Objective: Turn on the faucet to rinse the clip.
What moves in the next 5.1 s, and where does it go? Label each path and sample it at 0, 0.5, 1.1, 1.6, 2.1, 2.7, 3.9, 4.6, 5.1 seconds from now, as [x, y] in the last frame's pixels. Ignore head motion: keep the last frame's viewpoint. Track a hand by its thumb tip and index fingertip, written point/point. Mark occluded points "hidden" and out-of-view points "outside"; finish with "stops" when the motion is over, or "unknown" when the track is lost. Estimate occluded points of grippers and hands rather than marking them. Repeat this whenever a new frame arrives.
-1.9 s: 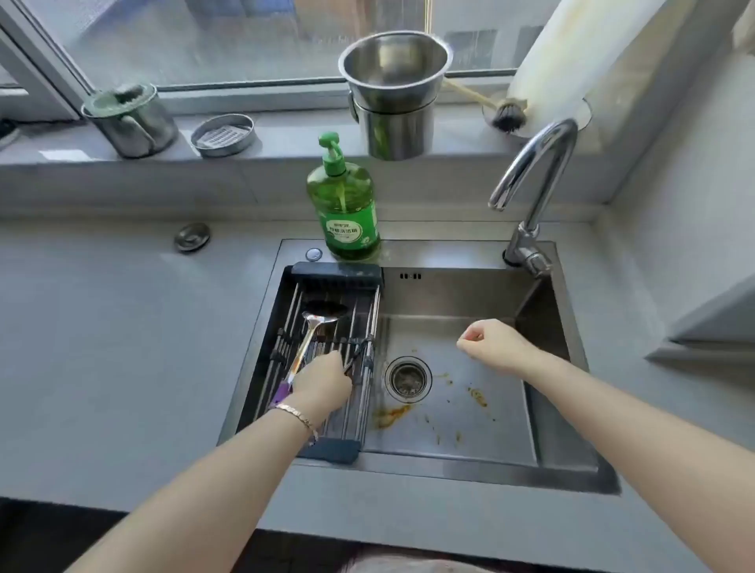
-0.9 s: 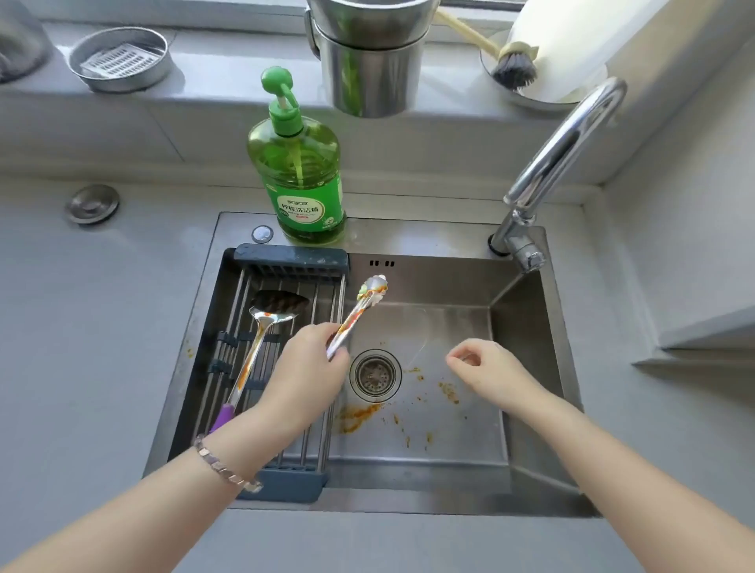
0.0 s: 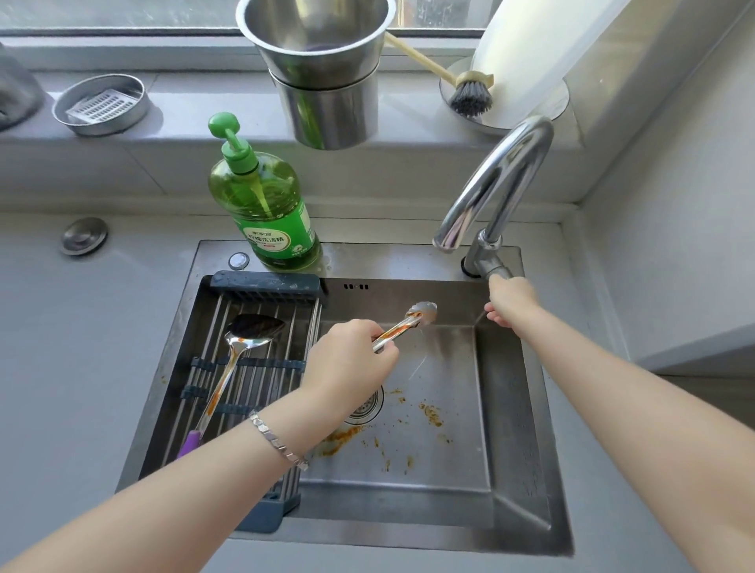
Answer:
metal tongs: [390, 334] [383, 337] [357, 340] [371, 342] [387, 327] [388, 341] [329, 384] [377, 364] [385, 350]
left hand: [382, 338]/[380, 352] [375, 343]/[373, 358] [349, 348]/[340, 373] [366, 347]/[365, 367] [373, 342]/[387, 344] [403, 312]/[394, 350] [309, 339]/[318, 364] [350, 387]/[367, 399] [373, 353]/[387, 374]
right hand: [495, 279]/[490, 294] [499, 281]/[490, 303] [365, 305]/[371, 307] [404, 284]/[399, 301] [366, 326]/[375, 321] [410, 298]/[406, 311] [431, 340]/[413, 353] [362, 333]/[376, 334] [373, 319]/[383, 323]

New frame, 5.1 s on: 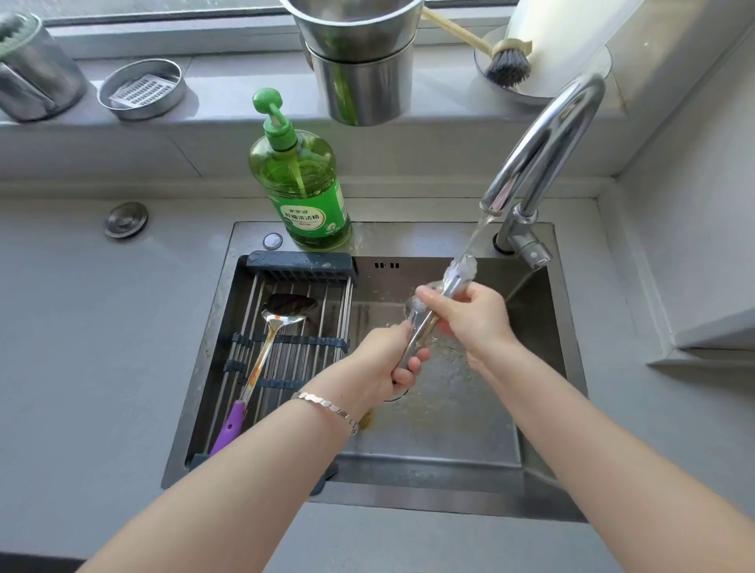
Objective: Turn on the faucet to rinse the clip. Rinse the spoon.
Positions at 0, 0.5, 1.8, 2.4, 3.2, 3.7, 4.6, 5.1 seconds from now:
metal tongs: [426, 320] [456, 269] [485, 283] [433, 375] [441, 385] [436, 409] stops
steel spatula with purple handle: [255, 371] [255, 371] [255, 371] [255, 371] [255, 371] [253, 365] [337, 382] [347, 371]
left hand: [413, 324]/[427, 344] [444, 268]/[435, 316] [468, 274]/[444, 316] [370, 363]/[387, 361] [365, 367]/[375, 372] [256, 388]/[248, 385] [349, 377]/[327, 388] [358, 368]/[338, 376]
right hand: [415, 289]/[425, 293] [457, 242]/[447, 274] [499, 257]/[499, 263] [426, 349]/[435, 336] [441, 391]/[468, 385] [430, 393]/[428, 388] [404, 344]/[427, 297] [427, 310]/[439, 283]

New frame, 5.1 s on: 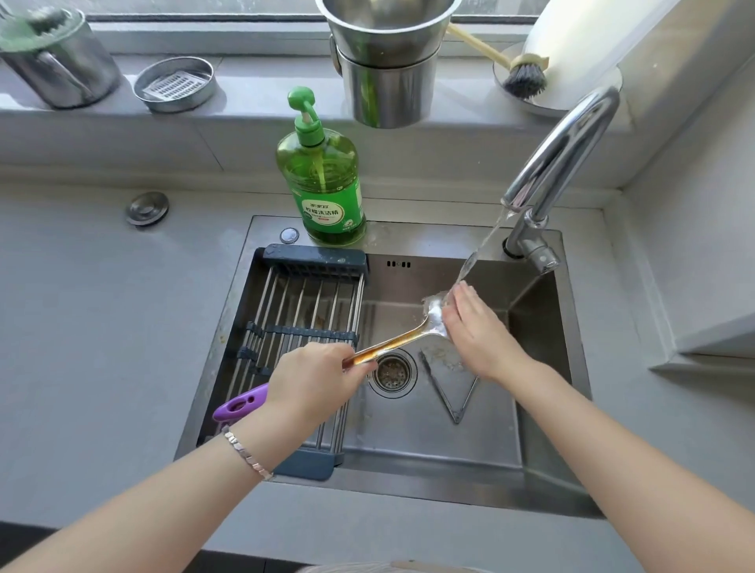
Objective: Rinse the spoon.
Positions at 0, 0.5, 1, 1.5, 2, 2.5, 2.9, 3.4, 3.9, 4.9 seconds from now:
steel spatula with purple handle: [368, 353] [375, 348] [413, 327] [418, 324] [421, 317] [423, 310] [412, 322] [399, 342] [351, 348] [343, 337]
left hand: [375, 354]/[354, 362] [388, 347]/[363, 363] [416, 327]/[396, 340] [410, 323]/[398, 325] [390, 315]/[378, 313] [381, 314]/[376, 316] [372, 326]/[366, 326] [390, 355]/[353, 351] [347, 340]/[341, 339] [305, 375]/[329, 366]
right hand: [442, 303]/[453, 280] [472, 304]/[467, 308] [449, 299]/[442, 295] [417, 317]/[429, 305] [403, 318]/[417, 310] [431, 305]/[437, 298] [419, 317]/[423, 313] [438, 332]/[443, 322] [476, 358]/[463, 355] [440, 345]/[427, 302]

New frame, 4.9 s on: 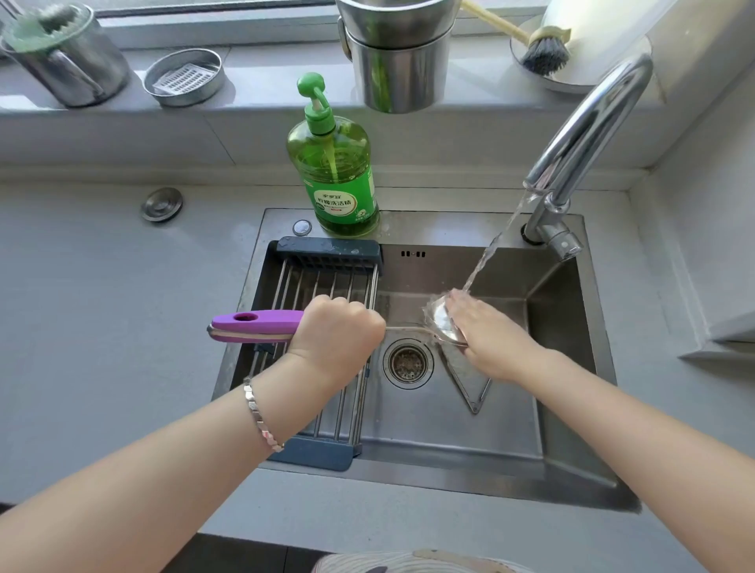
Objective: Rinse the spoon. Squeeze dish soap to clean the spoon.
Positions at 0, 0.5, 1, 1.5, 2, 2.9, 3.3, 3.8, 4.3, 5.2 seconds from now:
steel spatula with purple handle: [360, 328] [360, 309] [434, 291] [487, 299] [536, 300] [432, 317] [421, 335] [390, 347] [290, 302] [308, 265]
left hand: [322, 368]/[346, 358] [321, 353]/[342, 340] [391, 328]/[402, 318] [454, 287]/[457, 281] [442, 330]/[429, 320] [414, 307]/[408, 290] [408, 337]/[391, 322] [369, 341]/[358, 357] [343, 271]/[333, 293] [338, 245]/[329, 264]
right hand: [458, 335]/[444, 291] [436, 341]/[436, 298] [475, 306]/[465, 290] [492, 304]/[482, 295] [526, 298]/[544, 303] [499, 283]/[508, 274] [541, 244]/[539, 234] [443, 374]/[438, 351] [326, 179]/[333, 180] [307, 88]/[309, 104]

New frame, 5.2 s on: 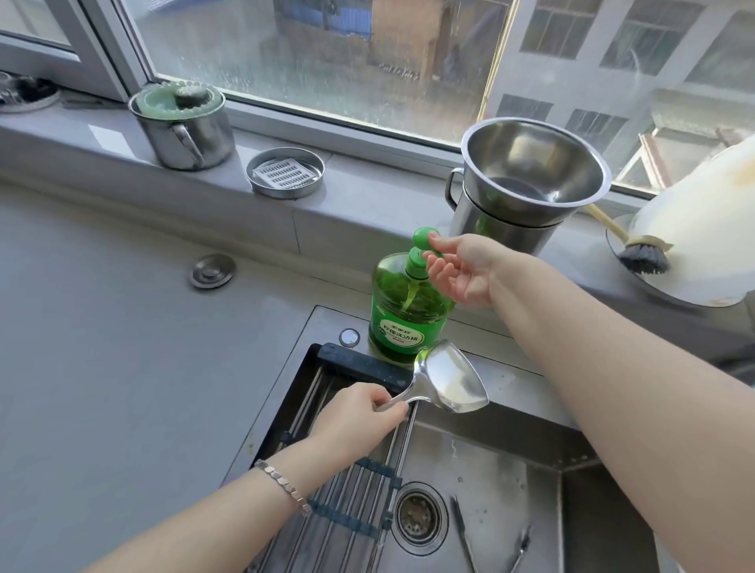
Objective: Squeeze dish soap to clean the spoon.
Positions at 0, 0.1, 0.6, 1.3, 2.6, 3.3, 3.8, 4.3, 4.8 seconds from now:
steel spatula with purple handle: [368, 415] [365, 414] [358, 435] [427, 553] outside outside outside outside outside
left hand: [407, 400]/[393, 423] [405, 398]/[391, 421] [420, 408]/[393, 437] [528, 531]/[488, 565] outside [522, 563]/outside outside outside outside
right hand: [422, 239]/[424, 259] [422, 241]/[423, 261] [482, 292]/[452, 311] outside/[551, 496] outside/[574, 489] outside/[570, 540] outside/[544, 510] [537, 557]/[547, 532] [562, 522]/[578, 559]

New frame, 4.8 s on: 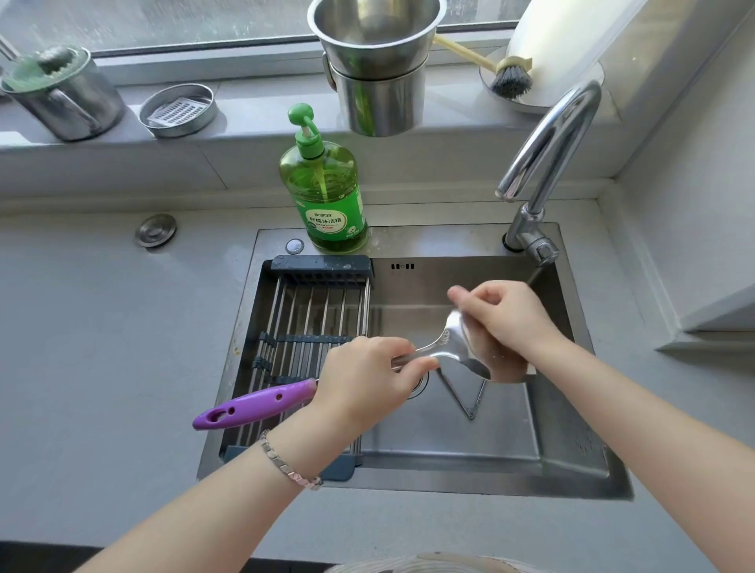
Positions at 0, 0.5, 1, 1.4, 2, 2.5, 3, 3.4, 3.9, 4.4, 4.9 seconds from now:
steel spatula with purple handle: [363, 371] [330, 330] [318, 298] [322, 297] [317, 289] [316, 306] [334, 313] [394, 330] [416, 341] [433, 336] [438, 345]
left hand: [439, 347]/[409, 360] [361, 311]/[356, 331] [333, 293]/[338, 287] [342, 296]/[345, 291] [331, 287]/[337, 285] [327, 315]/[329, 311] [363, 330]/[358, 318] [394, 349]/[413, 339] [409, 368]/[378, 375] [408, 358]/[392, 373] [414, 352]/[401, 368]
right hand: [448, 289]/[464, 309] [440, 289]/[428, 296] [296, 115]/[301, 141] [300, 123]/[296, 131] [298, 119]/[296, 128] [299, 120]/[300, 134] [389, 209]/[360, 226] [398, 343]/[404, 298] [468, 312]/[441, 298] [441, 371]/[403, 341] [472, 314]/[457, 311]

